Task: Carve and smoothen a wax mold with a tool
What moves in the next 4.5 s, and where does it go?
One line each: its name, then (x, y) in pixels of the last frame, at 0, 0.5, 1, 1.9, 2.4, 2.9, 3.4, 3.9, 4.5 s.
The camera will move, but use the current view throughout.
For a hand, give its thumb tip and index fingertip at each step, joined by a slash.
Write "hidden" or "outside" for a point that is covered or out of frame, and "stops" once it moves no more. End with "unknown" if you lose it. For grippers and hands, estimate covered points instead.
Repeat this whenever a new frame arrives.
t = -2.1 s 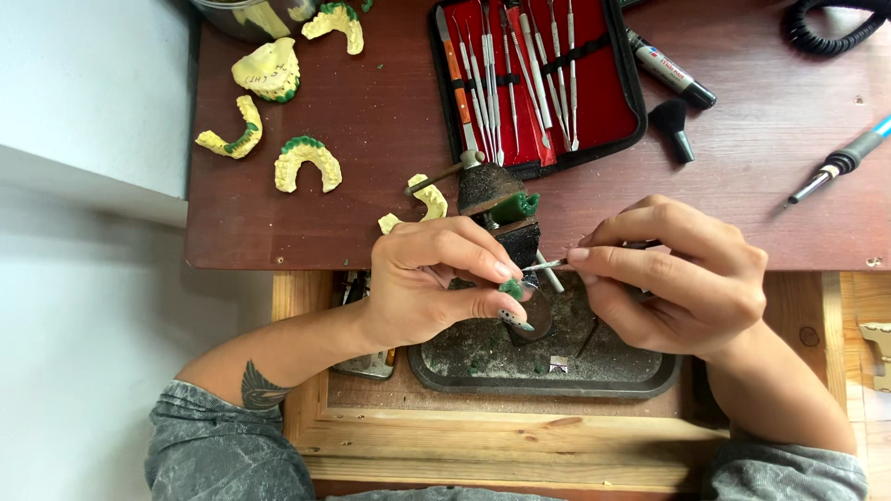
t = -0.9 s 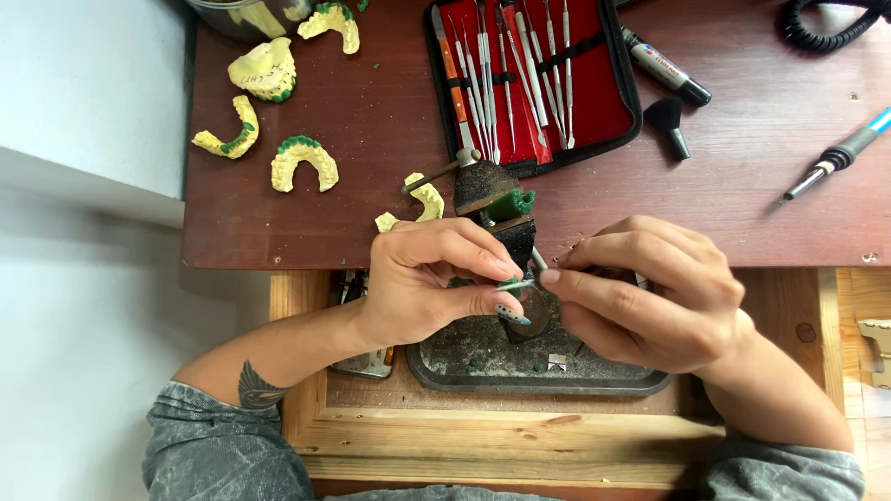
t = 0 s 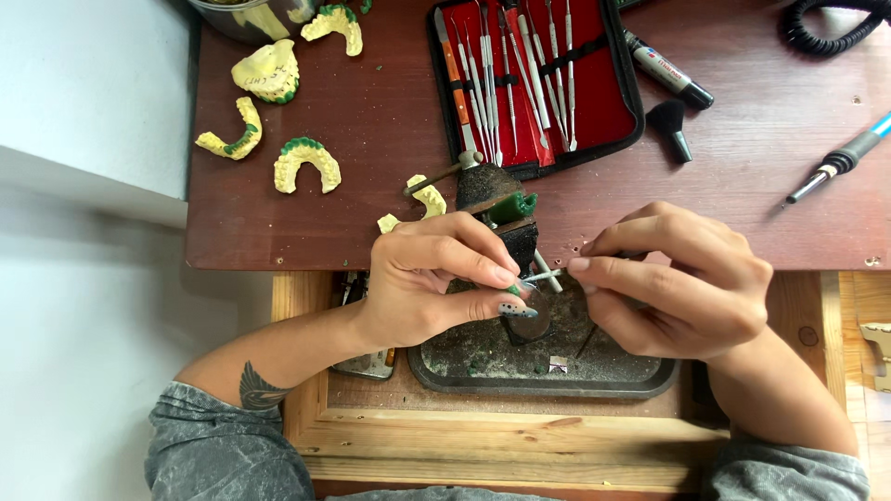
thin metal needle file: (561, 271) (534, 288) (539, 291) (554, 285) (541, 281) (547, 285) (541, 284) (533, 277) (559, 275)
left hand: (515, 311)/(505, 282) (522, 304)/(508, 288) (524, 307)/(515, 296) (519, 287)/(517, 273) (524, 295)/(516, 284) (519, 290)/(511, 281) (522, 292)/(515, 281) (519, 290)/(513, 279) (523, 297)/(507, 267)
right hand: (599, 256)/(574, 263) (562, 291)/(544, 280) (572, 280)/(552, 280) (581, 280)/(569, 279) (565, 282)/(553, 274) (579, 271)/(563, 278) (574, 277)/(556, 277) (565, 273)/(548, 271) (592, 261)/(574, 266)

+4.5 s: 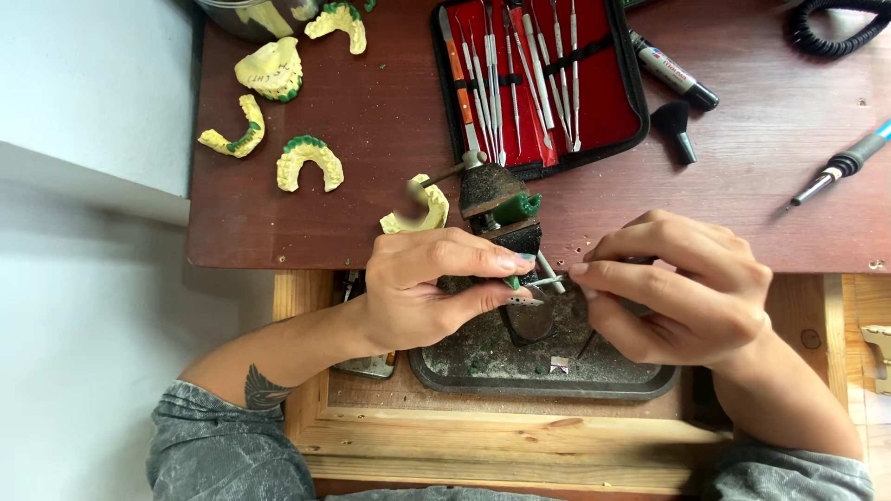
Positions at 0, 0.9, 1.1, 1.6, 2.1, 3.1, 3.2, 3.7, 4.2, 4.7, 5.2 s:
thin metal needle file: (562, 277) (533, 281) (543, 283) (551, 272) (562, 274) (528, 276) (529, 277) (552, 270) (545, 277) (528, 274) (538, 277)
left hand: (526, 299)/(511, 269) (519, 296)/(509, 276) (516, 295)/(507, 274) (523, 295)/(509, 269) (510, 286)/(503, 283) (519, 288)/(496, 268) (517, 292)/(495, 269) (522, 292)/(494, 273) (515, 290)/(496, 274) (514, 293)/(493, 272) (514, 295)/(490, 279)
right hand: (596, 263)/(578, 268) (560, 275)/(546, 272) (576, 270)/(555, 275) (579, 268)/(564, 268) (590, 265)/(573, 266) (551, 273)/(541, 267) (556, 270)/(541, 268) (586, 257)/(566, 260) (571, 270)/(557, 269) (553, 276)/(539, 267) (561, 276)/(548, 269)

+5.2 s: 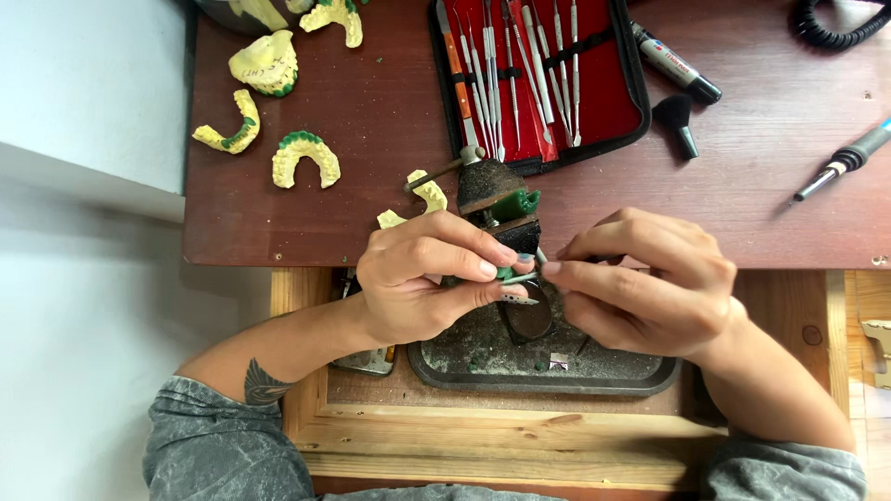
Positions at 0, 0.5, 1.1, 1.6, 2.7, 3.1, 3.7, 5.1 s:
small green wax piece: (504, 273) (507, 273) (509, 273) (510, 272) (512, 273) (518, 277) (520, 280) (513, 271)
left hand: (513, 294)/(488, 278) (520, 295)/(491, 276) (521, 296)/(493, 274) (523, 299)/(492, 275) (515, 292)/(499, 279) (521, 294)/(505, 282) (520, 298)/(507, 288) (519, 285)/(492, 275)
right hand: (560, 274)/(548, 267) (572, 262)/(553, 265) (562, 267)/(549, 267) (577, 257)/(563, 264) (566, 272)/(545, 271) (571, 269)/(556, 269) (580, 260)/(555, 261) (571, 272)/(556, 270)

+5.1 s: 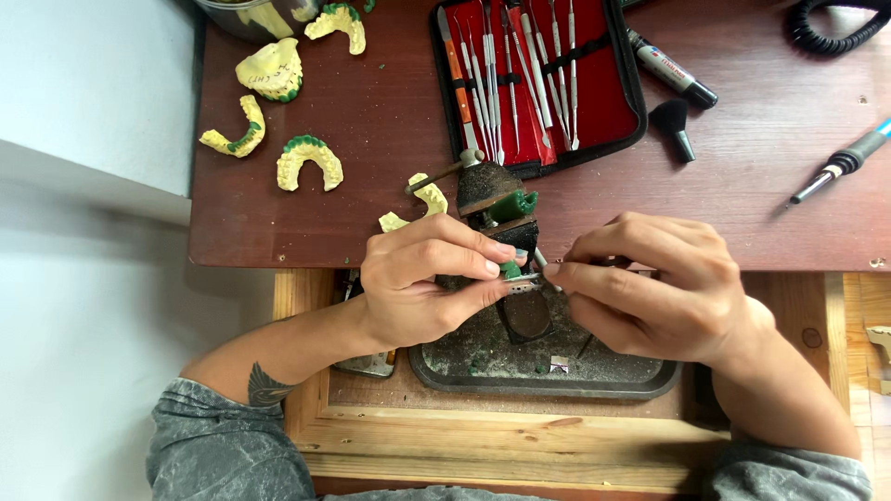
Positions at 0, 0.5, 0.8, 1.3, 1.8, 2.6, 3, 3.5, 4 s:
small green wax piece: (511, 270) (511, 271) (512, 272) (514, 272) (501, 271) (496, 292) (499, 284) stops
thin metal needle file: (540, 274) (539, 277) (540, 275) (536, 275) (549, 263) (534, 289) (524, 287) stops
left hand: (517, 283)/(491, 273) (519, 281)/(494, 275) (519, 282)/(495, 276) (523, 285)/(499, 276) (516, 292)/(486, 277) (514, 322)/(481, 290) (522, 304)/(485, 281) stops
right hand: (568, 271)/(553, 269) (569, 274)/(553, 272) (570, 274)/(553, 272) (568, 270)/(550, 270) (577, 257)/(559, 257) (557, 293)/(544, 281) (548, 294)/(534, 280) (547, 303)/(535, 279) (547, 295)/(538, 281)

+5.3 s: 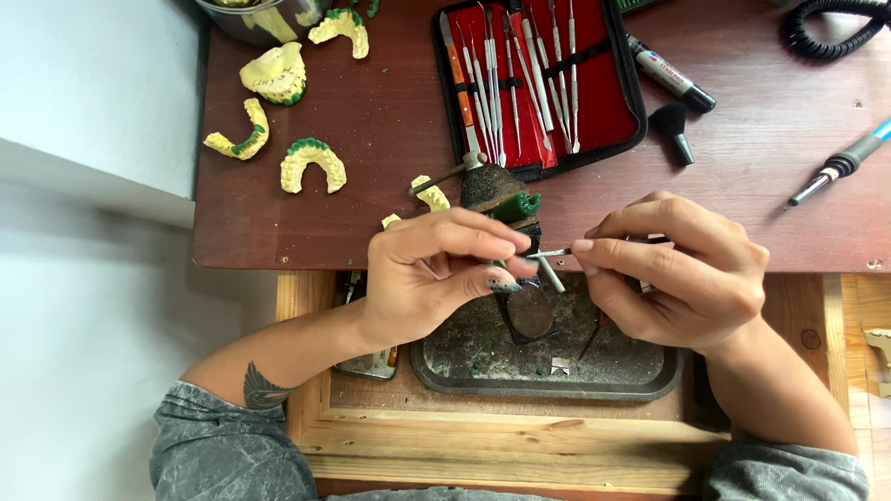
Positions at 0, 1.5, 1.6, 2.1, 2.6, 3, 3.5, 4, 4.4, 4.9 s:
small green wax piece: (500, 264) (499, 284) (500, 291) (497, 291) (498, 292) (508, 295) (509, 288) stops
thin metal needle file: (565, 252) (561, 267) (560, 268) (556, 272) (554, 270) (560, 268) (540, 286) (539, 274) (554, 269) (549, 276)
left hand: (506, 284)/(505, 259) (507, 298)/(510, 274) (506, 299)/(508, 275) (520, 315)/(492, 294) (517, 308)/(486, 300) (523, 325)/(509, 286) (525, 314)/(508, 279) (522, 315)/(510, 274) (518, 298)/(517, 264) (520, 314)/(519, 265)
right hand: (596, 241)/(581, 246) (585, 255)/(571, 260) (588, 258)/(573, 258) (581, 265)/(567, 263) (578, 258)/(569, 262) (585, 258)/(573, 261) (567, 282)/(552, 278) (565, 266)/(547, 267) (580, 262)/(565, 262) (579, 272)/(560, 271)

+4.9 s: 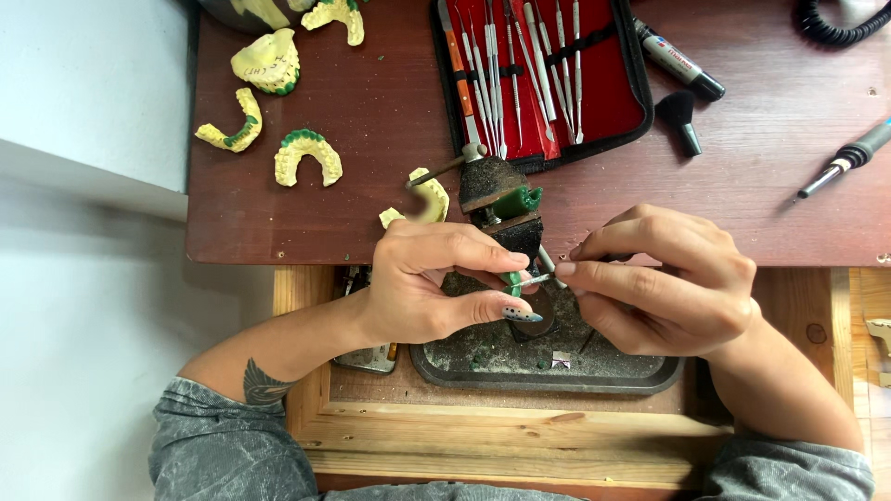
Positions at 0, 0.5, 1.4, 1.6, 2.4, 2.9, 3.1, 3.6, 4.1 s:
thin metal needle file: (551, 276) (535, 277) (534, 274) (539, 274) (541, 283) (537, 285) (526, 280) (549, 272) (538, 281)
left hand: (521, 314)/(520, 264) (527, 305)/(521, 264) (530, 302)/(527, 266) (531, 301)/(528, 265) (532, 301)/(511, 277) (534, 298)/(514, 274) (532, 300)/(515, 267) (525, 304)/(492, 279) (528, 321)/(495, 289)
right hand: (582, 272)/(562, 270) (562, 275)/(544, 268) (568, 270)/(546, 266) (576, 266)/(554, 268) (577, 274)/(555, 277) (571, 276)/(548, 277) (557, 280)/(538, 271) (582, 266)/(562, 266) (573, 270)/(551, 276)

